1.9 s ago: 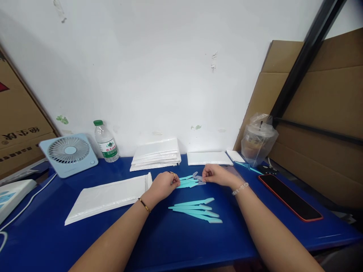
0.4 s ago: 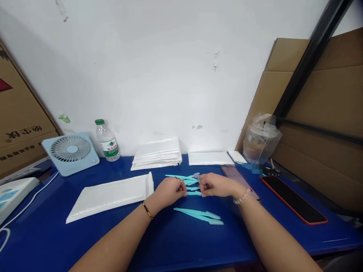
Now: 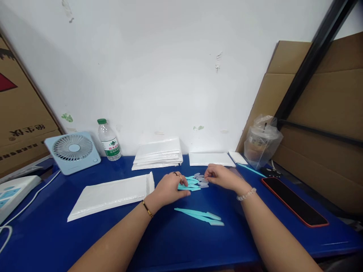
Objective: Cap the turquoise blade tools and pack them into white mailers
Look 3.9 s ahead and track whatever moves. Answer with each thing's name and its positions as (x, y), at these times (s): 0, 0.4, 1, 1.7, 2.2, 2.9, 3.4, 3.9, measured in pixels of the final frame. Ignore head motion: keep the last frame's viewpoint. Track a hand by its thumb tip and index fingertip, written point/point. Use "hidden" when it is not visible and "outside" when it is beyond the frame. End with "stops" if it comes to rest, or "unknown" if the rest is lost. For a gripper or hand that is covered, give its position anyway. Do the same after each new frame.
bunch of turquoise blade tools: (190, 183) (190, 183) (190, 183) (190, 183) (190, 183) (190, 183) (190, 189) (187, 201)
turquoise blade tool: (198, 213) (191, 194) hidden hidden hidden hidden hidden hidden
turquoise blade tool: (201, 218) (201, 218) (201, 217) (182, 180) (181, 171) (181, 174) (186, 172) (185, 176)
left hand: (189, 195)/(187, 188) (187, 195)/(186, 196) (195, 218)/(194, 205) (183, 175)/(183, 186) (177, 171)/(177, 175) (180, 173)/(179, 172) (194, 206)/(194, 184) (183, 190)/(185, 191)
right hand: (207, 179)/(206, 180) (204, 187)/(204, 188) (204, 174)/(203, 174) (201, 176)/(197, 176) (204, 163)/(203, 164) (198, 170)/(197, 170) (200, 165)/(200, 169) (197, 181)/(195, 180)

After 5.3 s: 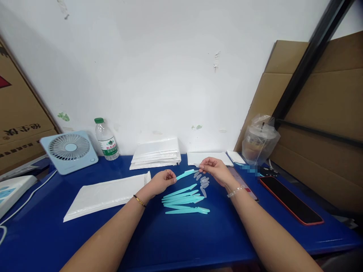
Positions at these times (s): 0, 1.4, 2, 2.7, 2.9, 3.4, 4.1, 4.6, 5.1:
turquoise blade tool: hidden hidden hidden hidden hidden hidden (180, 192) (179, 184) (180, 183)
left hand: (179, 180)/(176, 181) (178, 178)/(176, 179) (183, 190)/(180, 187) (177, 177)/(178, 179) (177, 176)/(178, 179) (181, 177)/(180, 180) (182, 192)/(181, 193) (178, 185)/(178, 186) (180, 184)/(179, 181)
right hand: (201, 166)/(202, 166) (194, 171)/(193, 170) (201, 179)/(199, 179) (199, 177)/(197, 176) (200, 172)/(198, 169) (197, 174)/(194, 172) (203, 179)/(202, 179) (195, 181)/(194, 181) (196, 178)/(194, 178)

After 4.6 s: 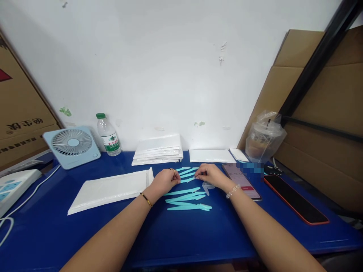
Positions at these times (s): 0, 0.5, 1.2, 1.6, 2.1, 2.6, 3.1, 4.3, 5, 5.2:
turquoise blade tool: hidden hidden (186, 194) (186, 194) (186, 194) (183, 183) hidden hidden hidden hidden
turquoise blade tool: hidden hidden (186, 199) (186, 199) (186, 199) (186, 199) (186, 199) (185, 186) hidden hidden
turquoise blade tool: hidden hidden hidden hidden hidden (189, 205) (189, 205) (189, 205) (186, 195) (185, 192)
left hand: (180, 181)/(179, 182) (182, 180)/(181, 178) (181, 184)/(181, 186) (182, 184)/(181, 186) (187, 192)/(185, 190) (181, 183)/(180, 185) (188, 190)/(185, 187) (188, 191)/(187, 187) (182, 188)/(182, 189) (185, 193)/(184, 193)
right hand: (197, 178)/(195, 178) (198, 175)/(196, 175) (201, 180)/(200, 180) (198, 179)/(197, 180) (214, 182)/(211, 180) (202, 183)/(202, 181) (207, 182)/(205, 181) (207, 191)/(206, 185) (208, 184)/(208, 184) (208, 186)/(209, 185)

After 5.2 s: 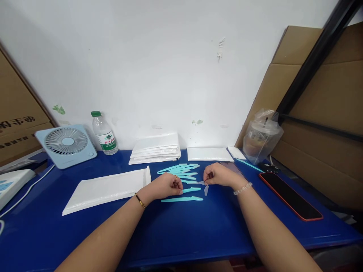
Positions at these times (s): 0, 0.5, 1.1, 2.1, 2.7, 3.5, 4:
turquoise blade tool: (183, 199) (183, 199) (184, 195) (181, 192) (181, 192) (181, 192) hidden
clear plastic blade cap: (206, 190) (206, 190) (203, 189) (200, 189) (200, 189) (194, 189) hidden
left hand: (182, 192)/(181, 192) (182, 186)/(182, 188) (184, 196)/(182, 196) (182, 194)/(179, 194) (181, 195)/(178, 195) (182, 196)/(183, 195) (184, 195)/(179, 165)
right hand: (206, 184)/(206, 184) (199, 185)/(199, 185) (207, 193)/(205, 191) (206, 194)/(207, 191) (205, 194)/(205, 190) (196, 193)/(198, 192) (195, 194)/(189, 162)

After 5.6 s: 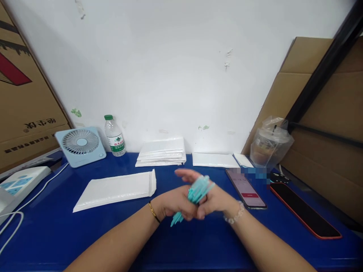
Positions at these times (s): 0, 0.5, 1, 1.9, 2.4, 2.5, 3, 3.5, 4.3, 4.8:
white bubble mailer: (116, 189) (116, 189) (133, 189) (175, 190) (173, 184) (172, 184) (160, 183) (157, 182) (159, 179) (183, 165)
bunch of turquoise blade tools: (193, 198) (226, 168) (220, 172) (231, 164) (218, 166) (225, 168) (193, 157) (184, 153) hidden hidden
left hand: (207, 212)/(200, 205) (144, 200)/(153, 159) unknown
right hand: (205, 202)/(188, 166) (220, 155)/(222, 161) (220, 154)/(218, 165) (240, 155)/(228, 160) (220, 154)/(215, 164) (223, 155)/(217, 165) (182, 161)/(180, 155) (172, 153)/(173, 148) (174, 142)/(171, 133) (205, 141)/(213, 147)

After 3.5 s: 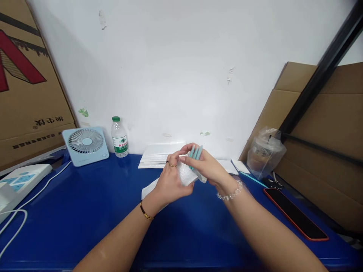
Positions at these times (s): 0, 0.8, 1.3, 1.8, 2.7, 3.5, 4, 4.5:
white bubble mailer: (171, 181) (181, 176) (194, 166) (215, 163) (219, 162) stops
white bubble mailer: (163, 150) (163, 150) (163, 150) (163, 150) (161, 167) (169, 157) (129, 150) (142, 156)
left hand: (192, 183)/(185, 152) (185, 173)/(186, 161) (187, 173)/(187, 166) (185, 175)/(184, 170) (152, 156)/(162, 156) (184, 161)/(177, 149) (138, 148)/(139, 141) (140, 150)/(144, 146)
right hand: (184, 155)/(183, 151) (190, 146)/(186, 138) (211, 147)/(218, 152) (230, 161)/(232, 164) (188, 171)/(184, 169) (189, 172)/(185, 175) unknown

